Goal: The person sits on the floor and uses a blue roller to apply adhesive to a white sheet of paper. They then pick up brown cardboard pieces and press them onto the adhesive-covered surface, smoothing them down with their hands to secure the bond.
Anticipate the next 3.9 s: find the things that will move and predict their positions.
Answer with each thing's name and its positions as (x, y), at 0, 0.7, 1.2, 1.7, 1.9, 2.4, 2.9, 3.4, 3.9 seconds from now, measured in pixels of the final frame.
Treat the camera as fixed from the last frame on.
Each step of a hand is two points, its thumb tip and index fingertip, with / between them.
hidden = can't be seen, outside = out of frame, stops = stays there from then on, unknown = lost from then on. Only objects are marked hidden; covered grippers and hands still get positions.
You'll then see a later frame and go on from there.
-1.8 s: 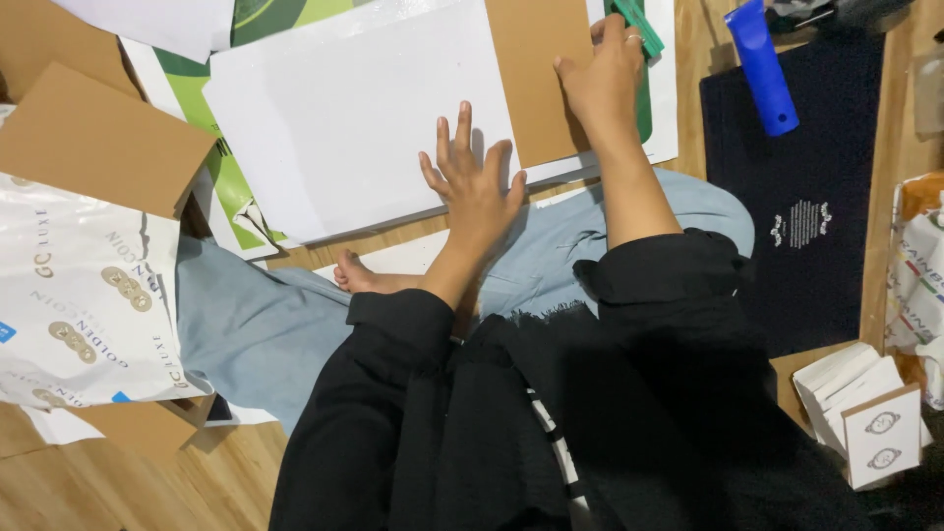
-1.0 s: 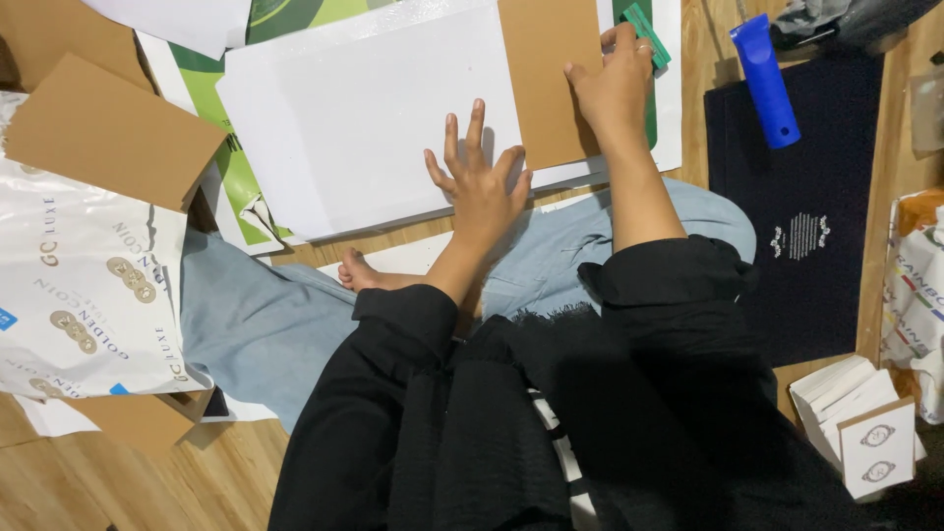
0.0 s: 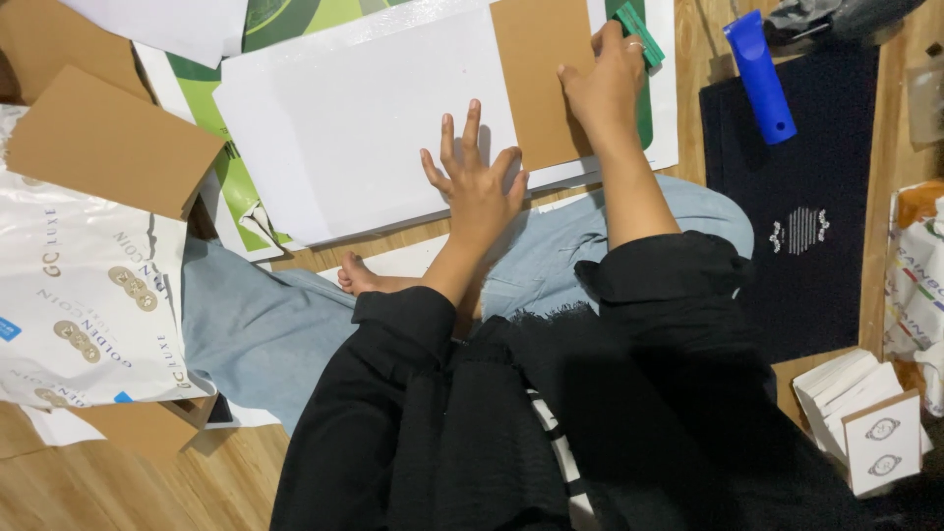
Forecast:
left hand: (521, 169)/(517, 165) (519, 171)/(518, 161) (518, 170)/(516, 159) (528, 190)/(519, 161) (528, 187)/(521, 157) (529, 166)/(522, 160) stops
right hand: (567, 67)/(593, 53) (560, 70)/(605, 49) (561, 68)/(592, 63) (581, 57)/(548, 10) (534, 35)/outside (536, 36)/outside (537, 41)/outside (531, 44)/(535, 3) (529, 47)/(533, 1)

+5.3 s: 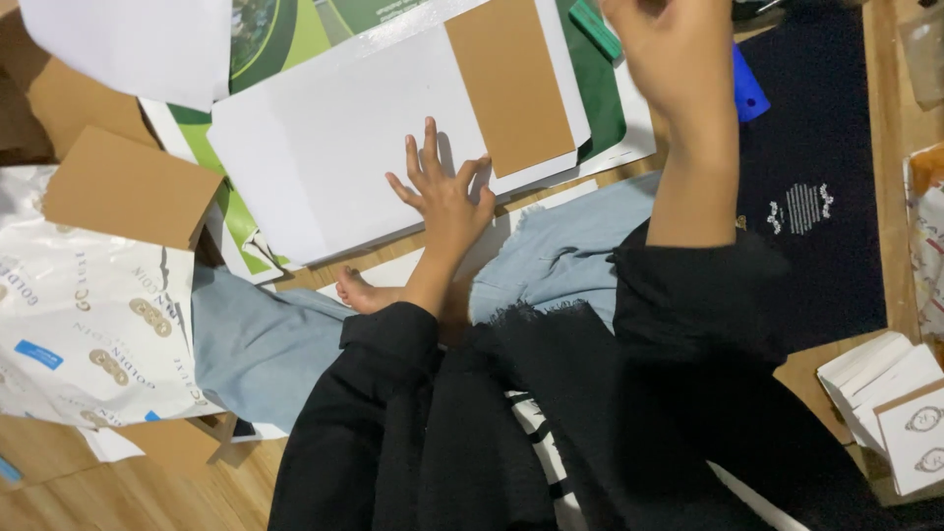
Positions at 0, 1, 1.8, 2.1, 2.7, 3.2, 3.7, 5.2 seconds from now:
narrow brown cardboard piece: (136, 187) (136, 187) (109, 173) (75, 202) (271, 185) (286, 178) (290, 177) (295, 174)
left hand: (484, 190)/(484, 169) (161, 243)/(102, 260) (163, 231)/(149, 243) (113, 252)/(110, 261) (265, 232)/(234, 220) (266, 211)/(247, 199) (274, 207)/(257, 200) (280, 205)/(263, 201)

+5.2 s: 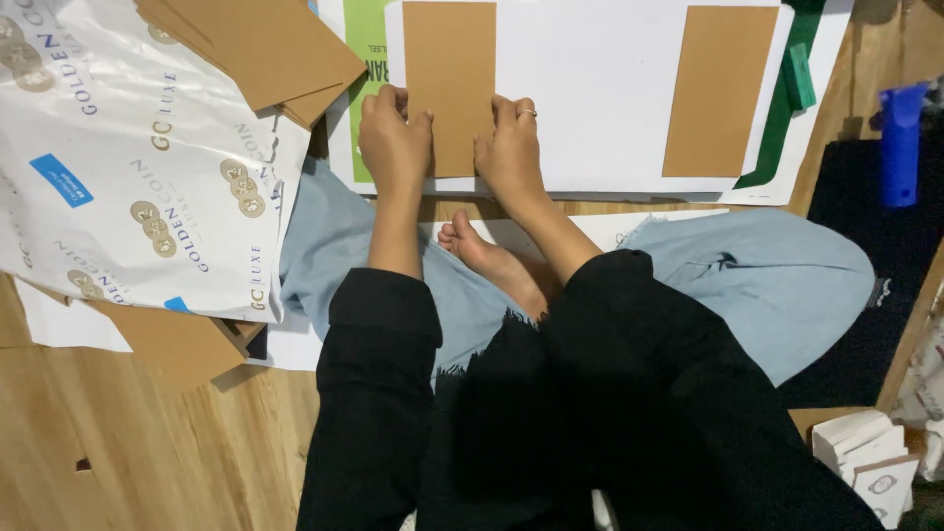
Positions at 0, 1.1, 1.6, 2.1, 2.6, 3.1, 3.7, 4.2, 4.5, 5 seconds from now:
left hand: (424, 117)/(407, 105) (414, 119)/(404, 106) (417, 117)/(404, 107) (419, 117)/(404, 107) (407, 120)/(386, 85) (359, 122)/(346, 109) (413, 156)/(384, 107) (216, 165)/(145, 143) (159, 377)/(159, 387) (187, 370)/(198, 363)
right hand: (484, 140)/(494, 101) (495, 177)/(500, 175) (493, 173)/(498, 177) (494, 173)/(498, 177) (494, 174)/(500, 176) (533, 208)/(525, 180) (707, 155)/(699, 144) (715, 137)/(708, 134) (702, 129)/(699, 127) (709, 133)/(707, 132)

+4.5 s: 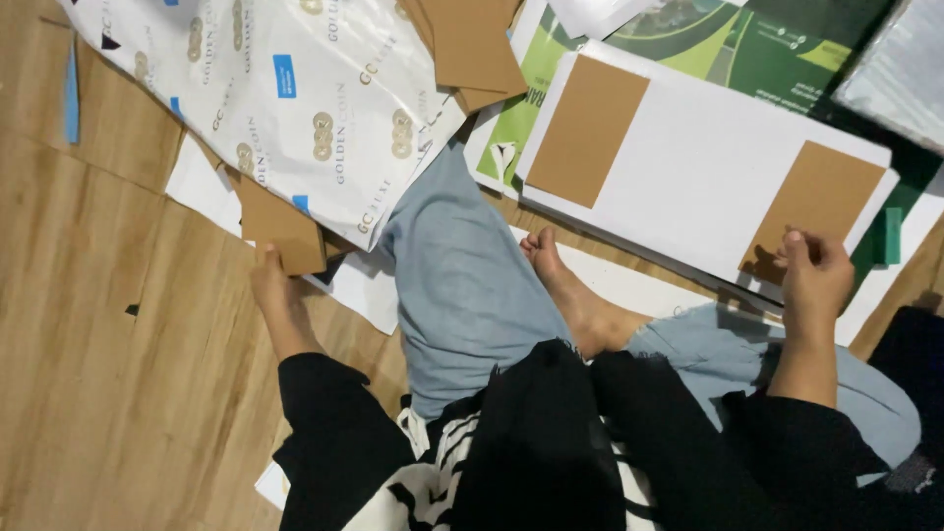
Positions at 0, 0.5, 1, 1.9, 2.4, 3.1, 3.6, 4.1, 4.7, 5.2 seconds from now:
wide brown cardboard piece: hidden hidden (282, 257) (254, 257) (240, 234) (572, 134) (700, 189) (701, 220) (736, 171) (707, 172)
left hand: (268, 249)/(257, 261) (279, 262)/(287, 261) (269, 260)/(263, 272) (238, 268)/(241, 262) (189, 240)/(189, 247) (447, 162)/(435, 153) (642, 202)/(629, 157) (667, 205)/(666, 203) (624, 165)/(617, 165) (601, 189)/(602, 181)
right hand: (795, 239)/(791, 238) (800, 246)/(798, 246) (797, 244)/(793, 241) (833, 249)/(822, 245) (837, 250)/(828, 247) (779, 251)/(776, 227) (790, 237)/(793, 235) (795, 245)/(796, 206) (753, 245)/(809, 215) (743, 225)/(806, 179)

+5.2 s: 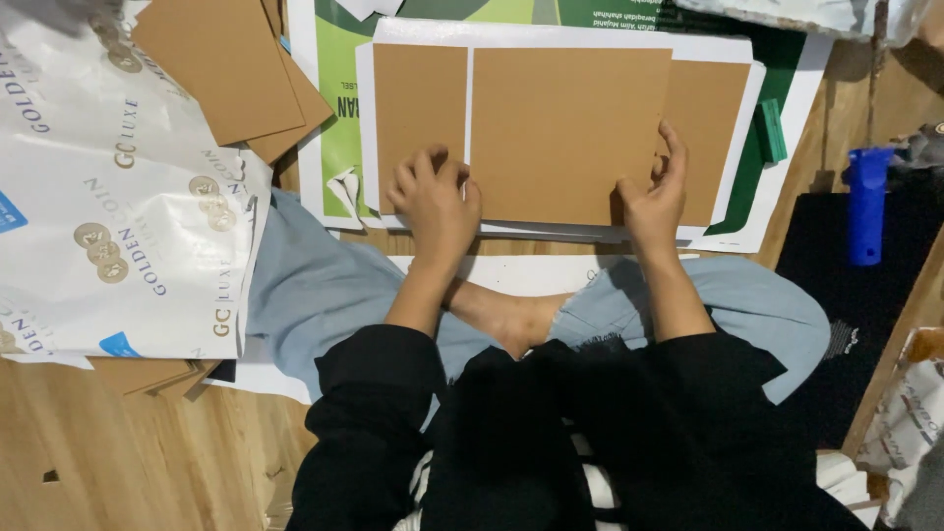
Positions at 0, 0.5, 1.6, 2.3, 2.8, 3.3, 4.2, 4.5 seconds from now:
right hand: (624, 182)/(670, 117) (623, 178)/(663, 112) (612, 178)/(644, 139) (609, 179)/(641, 140) (610, 181)/(641, 141) (612, 180)/(642, 142) (610, 182)/(644, 143) (613, 180)/(643, 157)

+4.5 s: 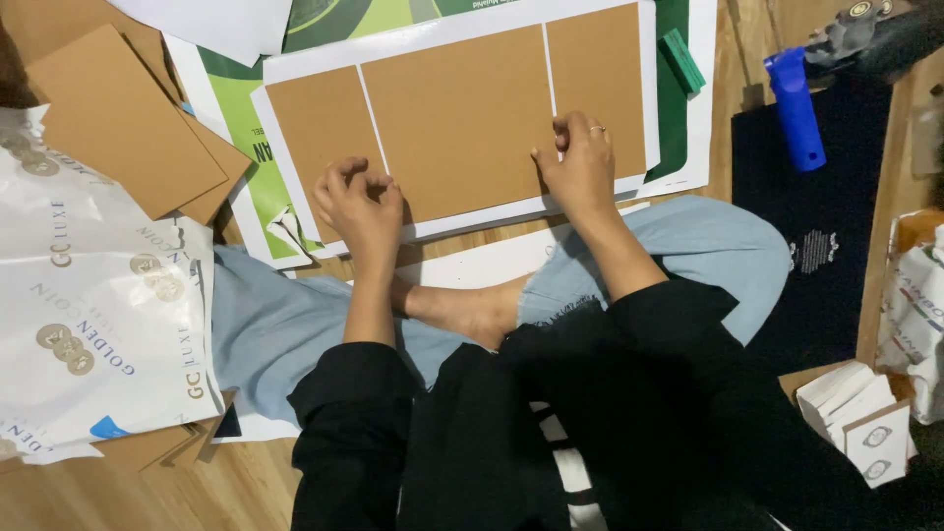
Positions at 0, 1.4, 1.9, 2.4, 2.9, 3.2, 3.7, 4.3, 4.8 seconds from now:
right hand: (537, 154)/(558, 124) (562, 157)/(567, 159) stops

